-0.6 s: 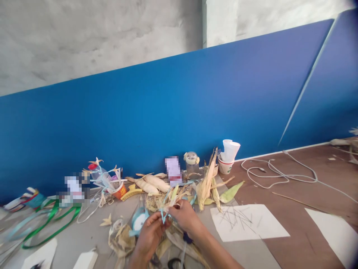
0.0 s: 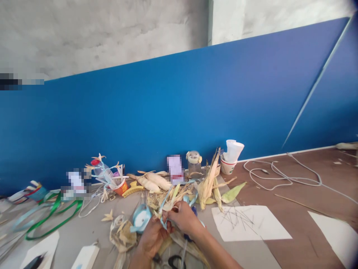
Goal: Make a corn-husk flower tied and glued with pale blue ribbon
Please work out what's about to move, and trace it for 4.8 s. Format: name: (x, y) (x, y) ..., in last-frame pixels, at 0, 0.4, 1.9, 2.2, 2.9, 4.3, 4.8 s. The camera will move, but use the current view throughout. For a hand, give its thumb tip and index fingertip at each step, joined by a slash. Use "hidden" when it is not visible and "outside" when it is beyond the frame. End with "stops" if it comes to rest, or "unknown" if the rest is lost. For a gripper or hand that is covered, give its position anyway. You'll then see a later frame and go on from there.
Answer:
corn-husk flower sprig: (163, 214) (161, 215) (142, 215) (142, 214) (147, 212) stops
pale blue ribbon: (163, 217) (163, 218) (152, 211) (154, 208) (151, 215) (157, 209) (160, 191)
left hand: (168, 216)/(165, 220) (167, 217)/(163, 222) (150, 212)/(148, 214) (149, 212)/(148, 217) (152, 213)/(151, 216) (154, 211)/(152, 211) (154, 210)/(150, 211)
right hand: (165, 214)/(164, 220) (165, 214)/(166, 222) (160, 208)/(159, 209) (161, 198)/(159, 200) (158, 212)/(155, 209) (162, 206)/(162, 206) (168, 180)/(163, 167)

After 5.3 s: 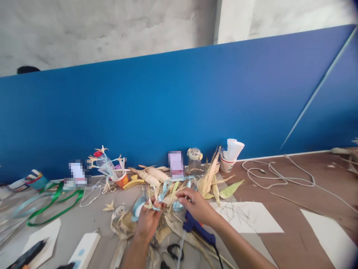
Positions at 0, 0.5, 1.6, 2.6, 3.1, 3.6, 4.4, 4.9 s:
corn-husk flower sprig: (151, 203) (156, 203) (165, 203) (159, 200) (159, 200) (158, 201) (160, 202) (161, 201)
pale blue ribbon: (167, 191) (159, 212) (176, 207) (175, 207) (175, 207) (174, 208) (161, 207) (162, 207)
right hand: (180, 199)/(175, 199) (163, 201)/(162, 204) (163, 200)/(165, 202) (160, 200)/(161, 202) (161, 201)/(160, 204) (160, 203)/(160, 205) (162, 203)/(161, 208) (163, 204)/(162, 208)

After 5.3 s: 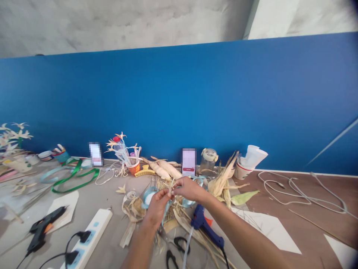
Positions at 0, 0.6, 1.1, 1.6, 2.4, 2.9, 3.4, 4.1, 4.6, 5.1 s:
pale blue ribbon: (169, 200) (177, 183) (180, 184) stops
blue hot glue gun: (202, 223) (202, 223) (202, 221) (201, 219) (192, 205) (184, 212) (184, 210) stops
left hand: (172, 192)/(172, 194) (167, 191)/(165, 190) (167, 190)/(164, 190) (168, 191)/(165, 191) (170, 190)/(170, 191) stops
right hand: (172, 192)/(172, 196) (187, 178)/(184, 173) (213, 245)/(206, 220) (212, 234)/(204, 222) (188, 219)/(186, 211) (182, 223)/(182, 222) unknown

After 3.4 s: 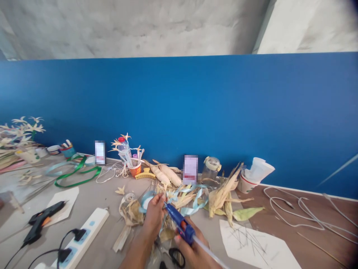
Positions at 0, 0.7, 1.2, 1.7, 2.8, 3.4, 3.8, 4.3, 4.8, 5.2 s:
corn-husk flower sprig: (166, 197) (167, 197) (167, 196) (167, 196) (168, 197) (169, 197) (174, 200) (173, 202) (175, 203) (176, 200)
pale blue ribbon: (179, 191) (180, 190) (181, 190) (180, 190) (180, 190) (180, 190) (182, 189) (177, 194) (177, 208) (177, 207)
blue hot glue gun: (182, 219) (182, 216) (182, 216) (184, 217) (195, 220) (204, 232) (210, 231) stops
left hand: (167, 194)/(166, 197) (169, 195)/(168, 198) (169, 195)/(169, 196) (169, 196)/(169, 197) (168, 194)/(168, 196) (170, 198)/(168, 199) (175, 204)/(173, 206) (175, 203)/(172, 203) (176, 206)/(173, 207) (177, 206)/(173, 201)

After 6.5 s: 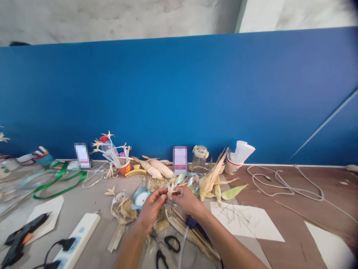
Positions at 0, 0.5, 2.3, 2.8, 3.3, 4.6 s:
pale blue ribbon: (169, 200) (170, 203) (168, 191) (169, 201) (174, 198) (175, 200)
left hand: (166, 195)/(168, 191) (170, 199)/(170, 199) unknown
right hand: (171, 199)/(168, 200) (172, 198)/(169, 197) (167, 202)/(165, 206) (170, 200)/(173, 204) (173, 195)/(175, 200) (175, 195)/(177, 200)

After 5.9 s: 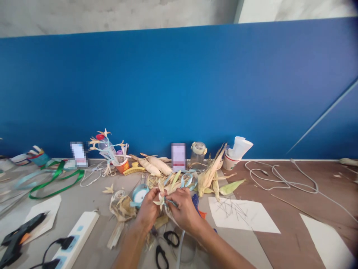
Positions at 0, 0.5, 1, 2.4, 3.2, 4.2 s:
corn-husk flower sprig: (162, 199) (167, 200) (168, 202) (168, 200) (175, 198) (163, 193)
pale blue ribbon: (169, 202) (172, 205) (175, 206) (178, 201) (180, 206) (167, 182)
left hand: (167, 192)/(166, 192) (168, 195)/(167, 188) (170, 196)/(168, 192) (171, 197)/(171, 200) (176, 200)/(175, 200) (172, 201)/(168, 198)
right hand: (168, 202)/(164, 205) (169, 206)/(169, 213) (173, 206)/(172, 215) unknown

